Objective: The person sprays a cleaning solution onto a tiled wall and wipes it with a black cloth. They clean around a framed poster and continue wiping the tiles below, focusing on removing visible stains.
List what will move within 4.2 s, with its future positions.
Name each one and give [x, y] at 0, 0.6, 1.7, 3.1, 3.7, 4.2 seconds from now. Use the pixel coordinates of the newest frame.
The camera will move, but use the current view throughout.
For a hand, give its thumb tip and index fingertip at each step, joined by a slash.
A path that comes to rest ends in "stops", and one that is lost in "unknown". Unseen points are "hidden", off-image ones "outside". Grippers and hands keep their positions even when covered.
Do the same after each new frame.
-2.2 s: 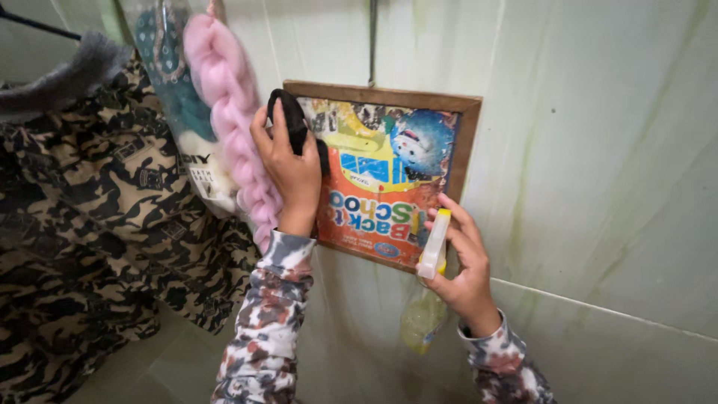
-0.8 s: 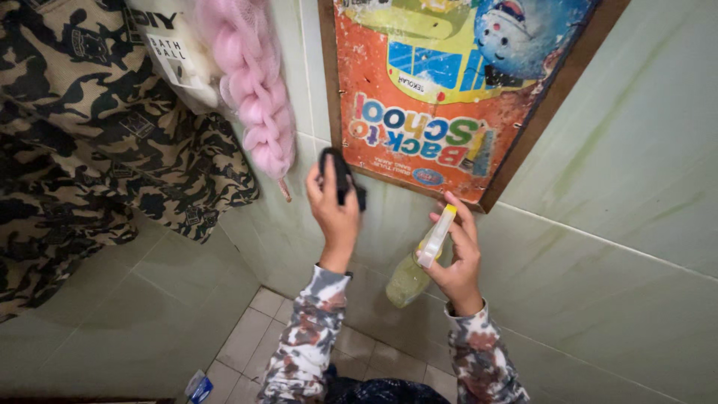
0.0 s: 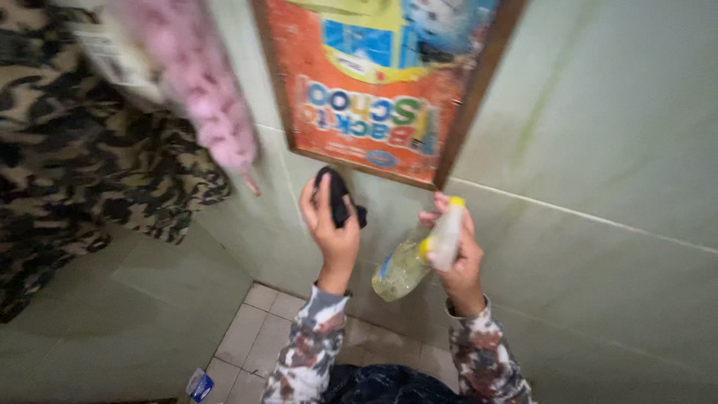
black cloth: [338, 198] [444, 250] [466, 246] [450, 195] [469, 204] [456, 203]
spray bottle with yellow nozzle: [417, 256] [610, 339] [588, 329] [658, 333] [624, 331] [606, 335]
left hand: [345, 200]/[327, 176] [443, 245]/[435, 218] [466, 243]/[462, 220] [467, 198]/[440, 181] [482, 211]/[463, 188] [465, 213]/[452, 188]
right hand: [428, 248]/[438, 203] [602, 317]/[624, 294] [584, 317]/[597, 295] [664, 318]/[648, 288] [627, 316]/[613, 289] [609, 316]/[594, 292]

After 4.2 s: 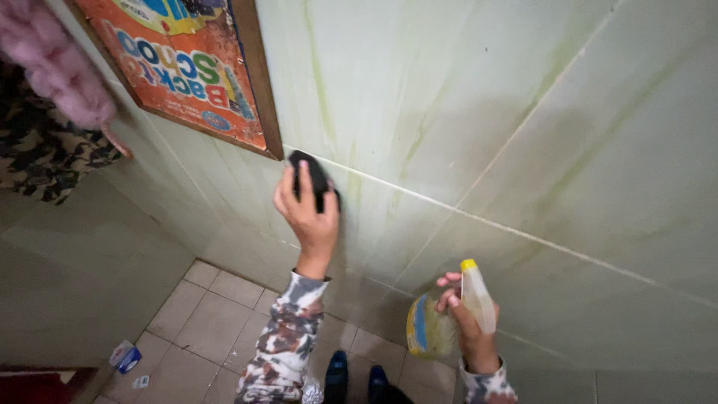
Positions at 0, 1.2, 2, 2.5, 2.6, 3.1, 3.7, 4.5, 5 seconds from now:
black cloth: [312, 178] [401, 225] [382, 225] [418, 228] [397, 216] [329, 183] [294, 190] [300, 200] [315, 205]
spray bottle with yellow nozzle: [448, 314] [473, 320] [485, 350] [483, 356] [485, 354] [469, 351] [428, 321] stops
left hand: [325, 189]/[304, 163] [395, 245]/[403, 213] [385, 242]/[380, 210] [414, 251]/[418, 216] [396, 237]/[393, 202] [338, 204]/[322, 169] [303, 204]/[280, 172] [307, 209]/[283, 179] [321, 217]/[301, 186]
right hand: [451, 297]/[449, 274] [468, 310]/[463, 285] [482, 335]/[477, 309] [480, 341]/[477, 314] [481, 338]/[478, 312] [463, 335]/[459, 308] [421, 309]/[416, 284] [417, 301]/[411, 277] [418, 307]/[414, 282]

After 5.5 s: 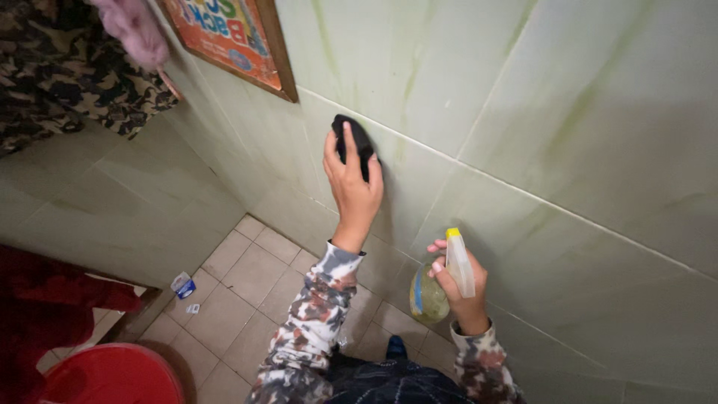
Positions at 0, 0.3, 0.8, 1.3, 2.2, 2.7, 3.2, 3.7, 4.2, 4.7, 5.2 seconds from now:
black cloth: [355, 144] [349, 151] [382, 144] [386, 146] [464, 180] [427, 166] [464, 203] [438, 195] [429, 187] [454, 213] [432, 194]
spray bottle with yellow nozzle: [441, 281] [444, 282] [459, 273] [491, 260] [517, 287] [538, 296] [526, 301] [524, 304] [525, 304] [519, 304] [525, 306]
left hand: [373, 157]/[346, 124] [374, 156]/[337, 130] [414, 156]/[380, 120] [415, 153]/[379, 122] [481, 202]/[469, 162] [450, 175]/[411, 137] [488, 221]/[452, 173] [465, 207]/[422, 166] [450, 197]/[408, 160] [476, 229]/[443, 186] [456, 203]/[414, 165]
right hand: [438, 264]/[440, 243] [440, 264]/[443, 241] [455, 259]/[461, 234] [491, 240]/[497, 214] [521, 264]/[530, 237] [546, 274]/[557, 249] [533, 277]/[539, 252] [526, 281]/[533, 255] [529, 283]/[536, 258] [523, 282]/[529, 258] [531, 285]/[539, 262]

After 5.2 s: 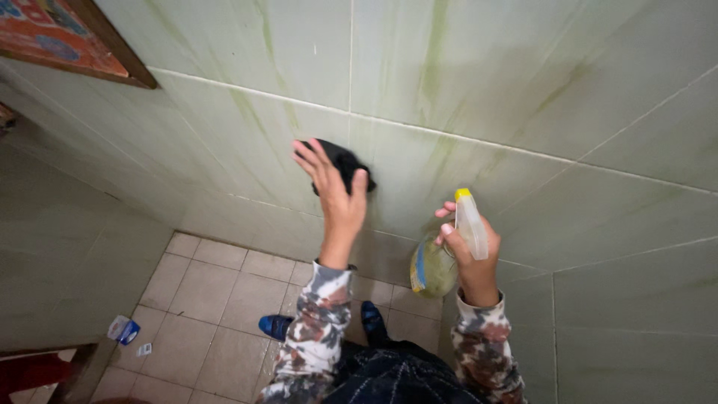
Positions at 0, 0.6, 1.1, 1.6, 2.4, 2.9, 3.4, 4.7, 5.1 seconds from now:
black cloth: [338, 166] [362, 178] [323, 162] [359, 183] [345, 178] [344, 178] [348, 182] [354, 178] [361, 202]
left hand: [363, 170]/[311, 142] [389, 183]/[341, 153] [347, 157]/[291, 140] [387, 183]/[339, 159] [362, 184]/[339, 157] [370, 179]/[324, 157] [370, 179]/[327, 161] [375, 176]/[338, 157] [379, 199]/[347, 182]
right hand: [447, 227]/[449, 204] [442, 226]/[443, 202] [443, 225]/[444, 201] [440, 226]/[441, 202] [439, 225]/[440, 202] [440, 224]/[442, 201] [434, 225]/[435, 202] [429, 228]/[431, 206] [442, 232]/[443, 210]

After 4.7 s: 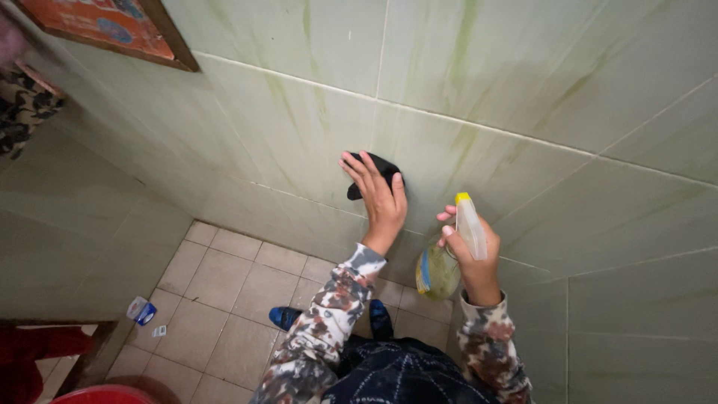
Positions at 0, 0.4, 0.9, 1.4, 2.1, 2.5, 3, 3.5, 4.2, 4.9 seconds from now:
black cloth: [375, 175] [379, 200] [368, 176] [372, 205] [362, 185] [377, 210] [357, 172] [363, 199] [377, 184] [366, 193]
spray bottle with yellow nozzle: [450, 251] [460, 256] [465, 261] [464, 265] [459, 263] [456, 263] [454, 263] [456, 264] [452, 263] [454, 268]
left hand: [395, 175]/[360, 153] [396, 198]/[366, 179] [397, 173]/[350, 156] [376, 199]/[344, 186] [370, 177]/[334, 164] [380, 203]/[349, 194] [373, 163]/[332, 151] [362, 190]/[332, 181] [377, 172]/[341, 160] [376, 187]/[341, 170]
right hand: [447, 230]/[450, 208] [460, 235]/[462, 212] [464, 239]/[467, 218] [461, 243]/[464, 221] [455, 242]/[458, 220] [453, 242]/[455, 220] [451, 242]/[453, 221] [451, 244]/[453, 223] [447, 242]/[449, 221] [448, 247]/[449, 227]

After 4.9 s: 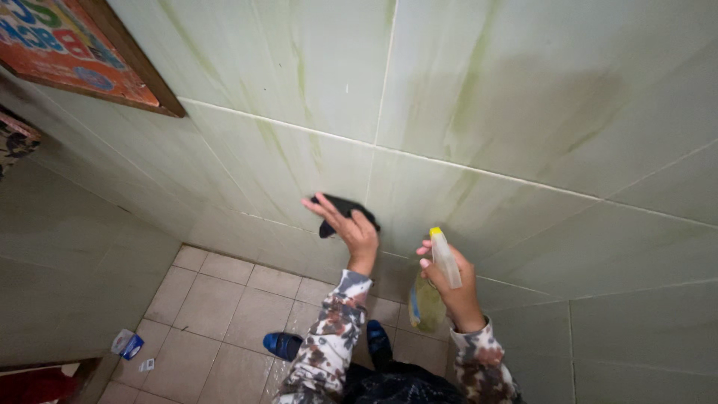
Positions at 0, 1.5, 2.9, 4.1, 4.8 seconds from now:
black cloth: [342, 214] [279, 184] [205, 163] [247, 199] [242, 176]
spray bottle with yellow nozzle: [432, 284] [364, 252] [339, 257] [346, 273] [359, 274]
left hand: [352, 208]/[315, 194] [317, 189]/[272, 161] [227, 156]/[187, 142] [241, 187]/[211, 186] [239, 167]/[203, 157]
right hand: [425, 263]/[425, 243] [350, 233]/[348, 214] [323, 243]/[317, 223] [330, 258]/[324, 238] [342, 260]/[338, 241]

